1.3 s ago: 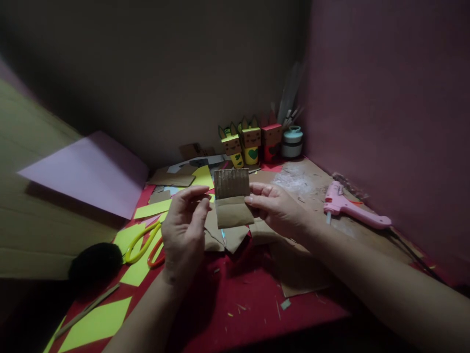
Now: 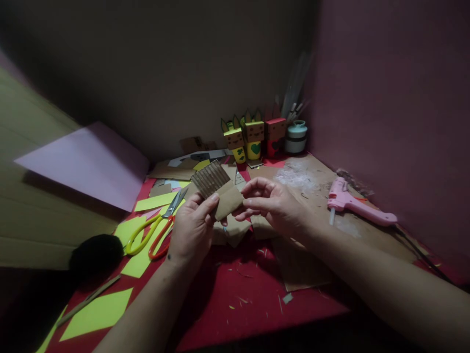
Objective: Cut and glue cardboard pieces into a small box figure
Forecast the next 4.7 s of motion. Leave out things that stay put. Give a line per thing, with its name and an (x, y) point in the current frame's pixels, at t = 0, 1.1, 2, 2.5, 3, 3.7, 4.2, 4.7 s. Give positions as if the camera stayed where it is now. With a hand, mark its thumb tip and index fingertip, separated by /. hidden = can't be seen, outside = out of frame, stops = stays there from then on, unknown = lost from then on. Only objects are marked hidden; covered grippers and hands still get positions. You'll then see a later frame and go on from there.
small folded corrugated cardboard piece: (218, 191) (233, 197) (234, 216) (233, 215) (232, 215) (239, 211) stops
left hand: (225, 193)/(224, 188) (234, 200)/(230, 186) (233, 199)/(238, 195) (232, 199)/(221, 184) (234, 202)/(232, 195) (243, 204)/(243, 215) (239, 208)/(243, 201) (243, 210)/(252, 201)
right hand: (241, 204)/(246, 195) (244, 192)/(244, 190) (244, 193)/(241, 195) (238, 211)/(238, 191) (238, 214)/(231, 191) (237, 205)/(243, 198) (238, 206)/(239, 203) (237, 211)/(239, 205)

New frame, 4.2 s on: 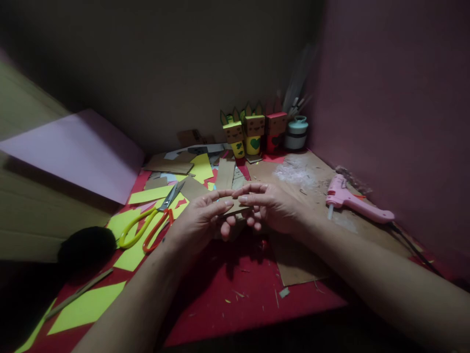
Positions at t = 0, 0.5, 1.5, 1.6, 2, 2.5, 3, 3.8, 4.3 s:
small folded corrugated cardboard piece: (236, 207) (238, 207) (237, 195) (236, 195) (235, 197) (238, 204) (238, 202) (239, 209) (235, 205)
left hand: (237, 202)/(241, 196) (241, 203)/(250, 195) (232, 198)/(237, 195) (234, 198)/(239, 194) (233, 197)/(236, 194) (234, 200)/(235, 203) (232, 197)/(233, 197) (231, 196)/(230, 201) (232, 195)/(233, 203)
right hand: (236, 200)/(238, 197) (235, 205)/(237, 199) (238, 194)/(233, 188) (239, 193)/(231, 190) (239, 193)/(230, 193) (239, 192)/(237, 203) (238, 194)/(238, 194) (239, 196)/(242, 202) (234, 204)/(234, 205)

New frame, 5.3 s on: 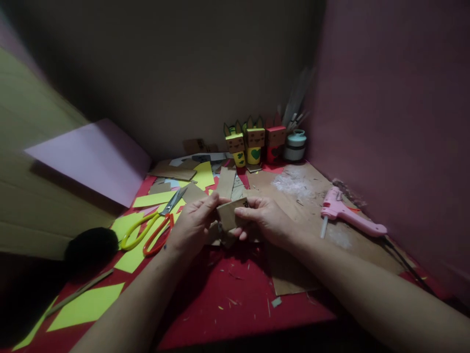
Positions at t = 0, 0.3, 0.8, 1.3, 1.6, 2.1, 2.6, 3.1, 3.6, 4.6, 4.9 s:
small folded corrugated cardboard piece: (233, 214) (235, 214) (235, 213) (226, 211) (224, 205) (218, 201) (219, 209) (235, 213) (234, 216) (237, 211) (231, 200)
left hand: (227, 195)/(233, 206) (231, 204)/(229, 206) (236, 204)/(236, 204) (226, 197)/(225, 195) (226, 197)/(228, 193) (216, 188)/(223, 196) (217, 188)/(219, 187) (226, 214)/(233, 193) (231, 207)/(230, 194) (231, 216)/(229, 187) (231, 213)/(229, 188)
right hand: (232, 211)/(229, 212) (239, 193)/(232, 210) (237, 199)/(232, 210) (236, 220)/(233, 199) (236, 219)/(235, 193) (234, 220)/(231, 193) (242, 224)/(237, 226) (242, 219)/(244, 204) (242, 216)/(236, 200) (245, 216)/(237, 202) (246, 211)/(237, 198)

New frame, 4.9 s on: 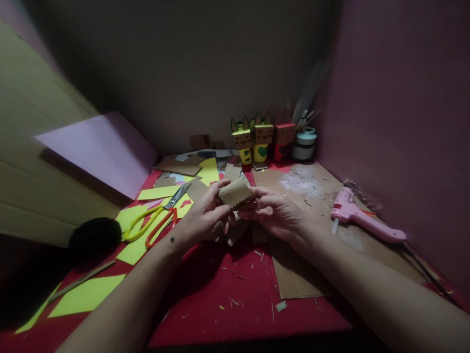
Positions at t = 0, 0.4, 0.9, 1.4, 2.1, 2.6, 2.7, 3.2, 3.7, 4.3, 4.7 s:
small folded corrugated cardboard piece: (236, 195) (240, 198) (243, 202) (241, 204) (245, 207) (242, 203) (240, 202) (238, 204) (237, 205) (234, 210) (236, 213)
left hand: (237, 209)/(234, 184) (238, 199)/(234, 195) (243, 203)/(241, 205) (241, 201)/(242, 207) (239, 195)/(243, 209) (231, 191)/(234, 190) (230, 192)/(235, 186) (228, 197)/(235, 187) (234, 194)/(233, 200) (238, 200)/(235, 201) (239, 202)/(236, 203)
right hand: (252, 207)/(243, 193) (241, 207)/(244, 200) (243, 200)/(248, 204) (243, 194)/(245, 203) (248, 186)/(234, 199) (249, 203)/(240, 194) (249, 205)/(240, 189) (247, 216)/(237, 185) (239, 199)/(238, 196) (244, 208)/(237, 200) (244, 210)/(242, 201)

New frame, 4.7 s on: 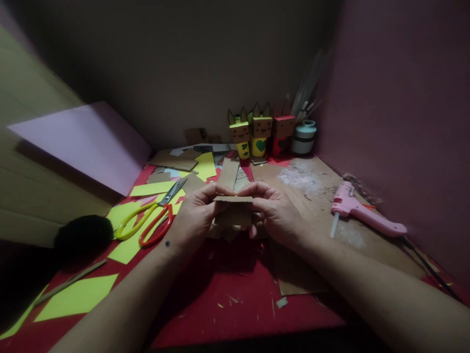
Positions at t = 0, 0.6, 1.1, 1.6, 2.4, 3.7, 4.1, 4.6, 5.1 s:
small folded corrugated cardboard piece: (234, 209) (236, 202) (234, 201) (235, 196) (232, 191) (238, 193) (242, 195) (235, 198) (234, 198)
left hand: (237, 197)/(234, 198) (244, 214)/(243, 193) (242, 209)/(240, 191) (241, 199)/(242, 202) (246, 207)/(240, 199) (248, 201)/(239, 199) (248, 202)/(243, 197) (239, 195)/(239, 190) (232, 191)/(230, 202)
right hand: (242, 205)/(240, 196) (241, 202)/(242, 191) (234, 205)/(233, 191) (234, 205)/(238, 190) (235, 206)/(239, 203) (236, 202)/(248, 212) (243, 192)/(239, 197) (243, 196)/(242, 207) (240, 196)/(233, 204)

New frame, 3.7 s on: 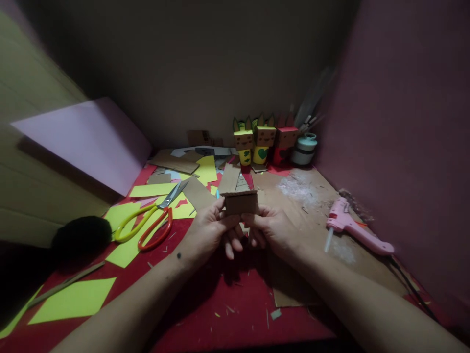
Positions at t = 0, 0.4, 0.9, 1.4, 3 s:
left hand: (250, 215)/(241, 211) (251, 217)/(245, 208) (242, 209)/(241, 202) (236, 205)/(234, 217) (227, 198)/(229, 202)
right hand: (238, 215)/(249, 223) (246, 206)/(242, 209) (245, 209)/(243, 219) (243, 209)/(235, 216) (241, 221)/(248, 202)

